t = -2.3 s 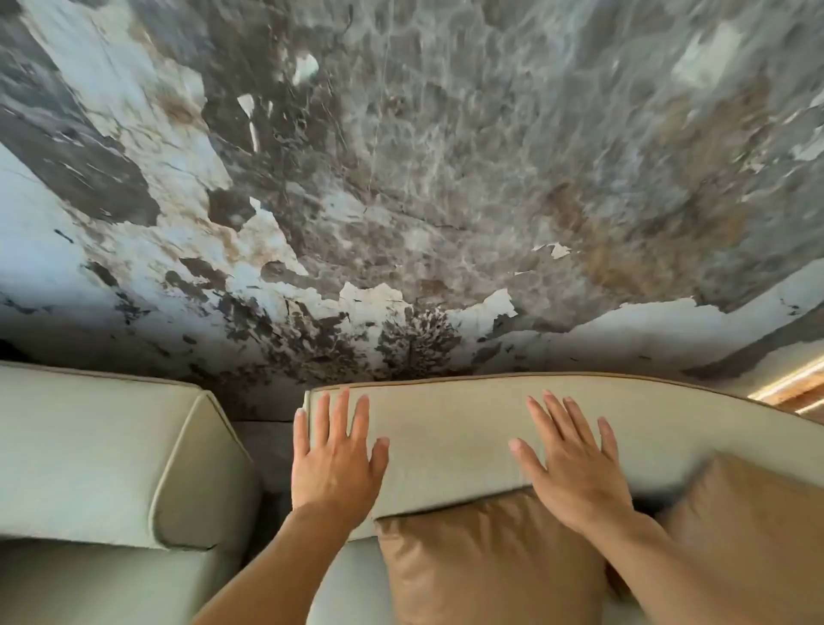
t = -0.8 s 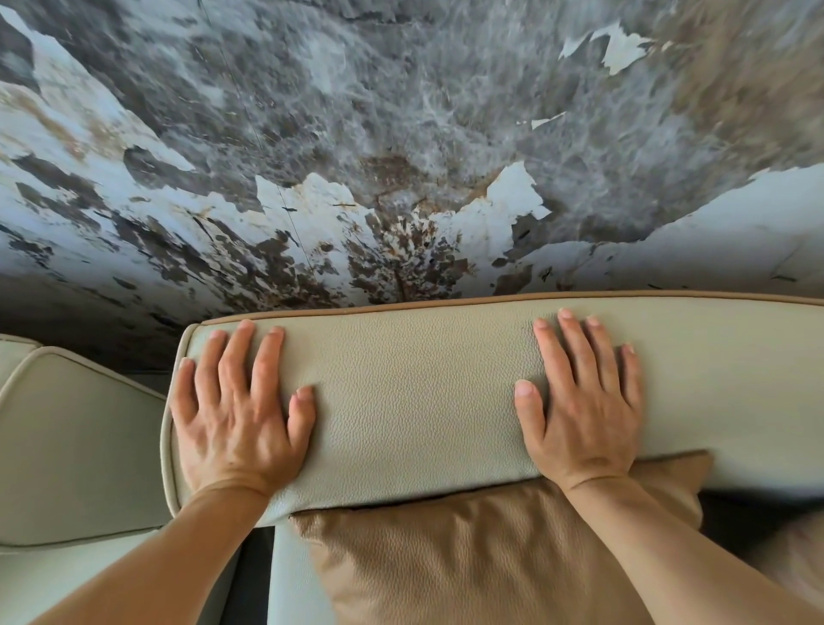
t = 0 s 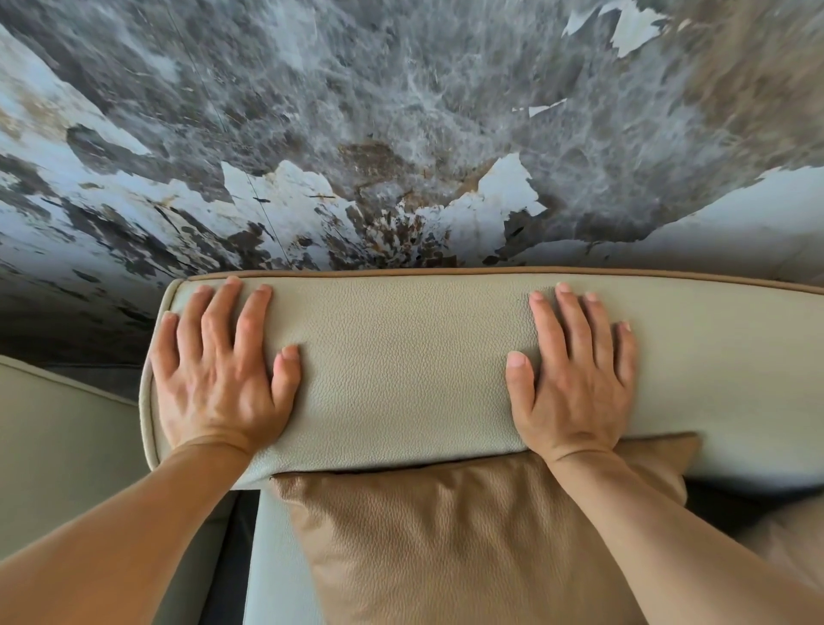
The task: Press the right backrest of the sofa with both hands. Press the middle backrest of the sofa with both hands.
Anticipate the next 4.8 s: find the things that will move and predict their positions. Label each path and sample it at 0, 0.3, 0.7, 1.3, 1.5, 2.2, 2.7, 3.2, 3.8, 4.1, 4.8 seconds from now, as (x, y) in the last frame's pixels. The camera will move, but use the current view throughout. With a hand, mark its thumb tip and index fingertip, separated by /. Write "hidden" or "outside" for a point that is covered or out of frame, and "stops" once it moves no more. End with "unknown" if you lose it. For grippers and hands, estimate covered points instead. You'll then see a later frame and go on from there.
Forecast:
cream leather sofa section with rounded seat: (463, 380) (459, 372) (463, 357) (470, 334) (471, 326) (473, 312) (482, 313) (485, 311) (359, 454) stops
left hand: (286, 339)/(251, 288) (289, 329)/(254, 279) (297, 312)/(265, 262) (310, 282)/(280, 235) (313, 274)/(286, 228) (323, 247)/(299, 202) (325, 249)/(299, 208) (311, 248)/(301, 204) (102, 555)/(125, 423) outside outside
right hand: (520, 341)/(548, 290) (520, 336)/(548, 284) (521, 322)/(551, 273) (525, 301)/(554, 254) (525, 294)/(554, 248) (528, 271)/(558, 229) (530, 272)/(559, 230) (502, 315)/(549, 277) (335, 529)/(404, 448) outside/(274, 555) outside

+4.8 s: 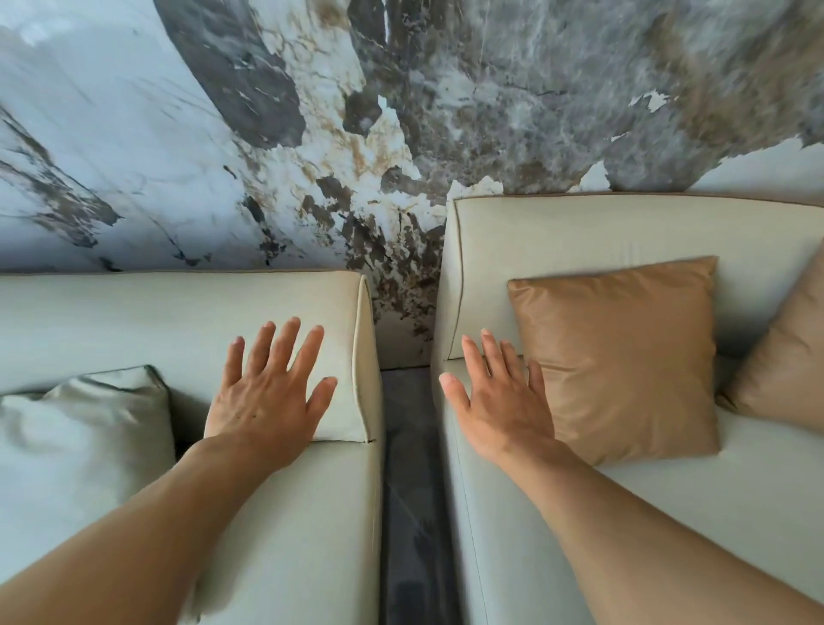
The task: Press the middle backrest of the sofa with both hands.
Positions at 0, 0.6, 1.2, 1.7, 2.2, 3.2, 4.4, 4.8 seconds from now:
cream leather sofa section with curved armrest: (180, 374) (180, 374) (180, 374) (174, 392) (191, 380) (219, 359) (242, 341) (248, 336)
left hand: (311, 372)/(298, 312) (123, 347)/(120, 302) (140, 322)/(140, 290) (158, 320)/(145, 288) (160, 316)/(145, 282) (177, 284)/(158, 255) (187, 258)/(169, 234) (189, 257)/(170, 232)
right hand: (437, 370)/(457, 332) (247, 345)/(286, 303) (225, 326)/(255, 287) (248, 331)/(271, 293) (250, 324)/(270, 286) (260, 288)/(279, 253) (267, 258)/(283, 227) (269, 256)/(283, 223)

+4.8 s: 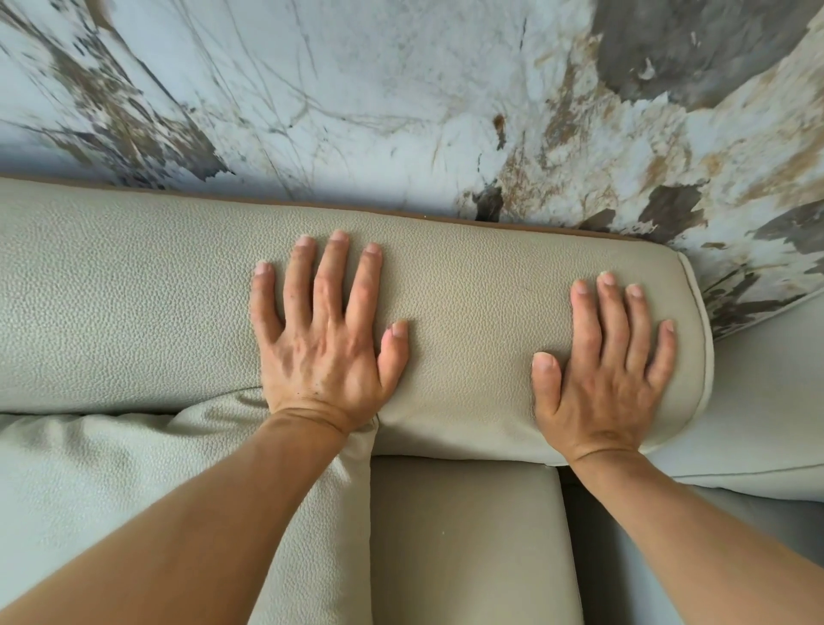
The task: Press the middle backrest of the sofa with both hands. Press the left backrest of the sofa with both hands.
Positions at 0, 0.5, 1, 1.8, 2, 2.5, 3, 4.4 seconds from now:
cream leather sofa section with curved armrest: (425, 438) (423, 438) (418, 441) outside outside outside outside outside
left hand: (392, 309)/(357, 241) (395, 311)/(360, 248) (394, 318)/(363, 251) outside outside unknown
right hand: (547, 341)/(592, 276) (549, 339)/(593, 276) (547, 340)/(589, 280) (238, 545)/(333, 426) outside/(48, 439) outside outside outside

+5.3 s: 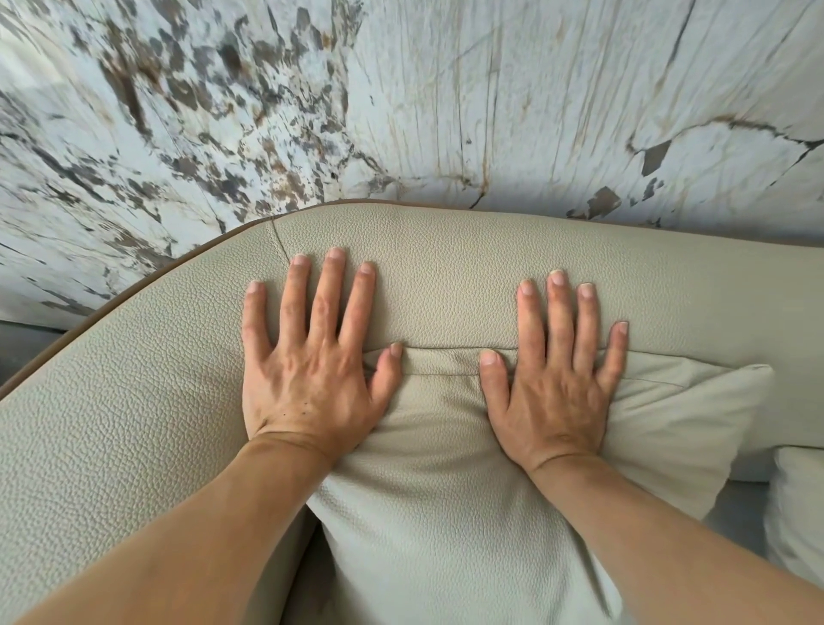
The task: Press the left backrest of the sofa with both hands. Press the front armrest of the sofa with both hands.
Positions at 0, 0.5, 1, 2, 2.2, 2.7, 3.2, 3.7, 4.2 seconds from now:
cream leather sofa section with curved armrest: (444, 316) (445, 301) (453, 298) (462, 297) outside stops
left hand: (389, 341)/(353, 263) (391, 316)/(357, 241) (391, 302)/(361, 229) (387, 309)/(360, 232) (388, 328)/(371, 246) (375, 364)/(392, 294) (234, 488)/(329, 395) outside/(151, 570) outside/(38, 516)
right hand: (490, 346)/(536, 278) (488, 323)/(533, 259) (486, 311)/(532, 250) (485, 320)/(528, 256) (491, 321)/(533, 257) (561, 522)/(653, 473) outside unknown

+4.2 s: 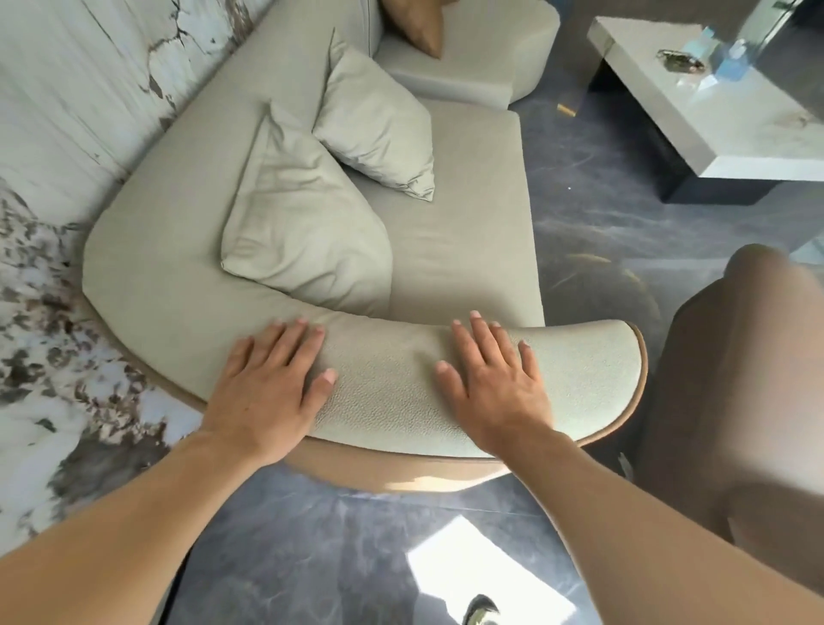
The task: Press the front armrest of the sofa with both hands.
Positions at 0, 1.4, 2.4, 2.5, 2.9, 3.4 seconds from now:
cream leather sofa section with curved armrest: (425, 264) (421, 249) (426, 218) (427, 216) (429, 211) (430, 210)
left hand: (325, 364)/(315, 316) (350, 353)/(340, 310) (361, 294)/(351, 259) (362, 289)/(352, 253) (363, 275)/(354, 240) (363, 276)/(354, 240)
right hand: (441, 360)/(458, 315) (420, 347)/(443, 314) (425, 287)/(444, 262) (425, 279)/(444, 256) (425, 265)/(444, 244) (425, 268)/(444, 246)

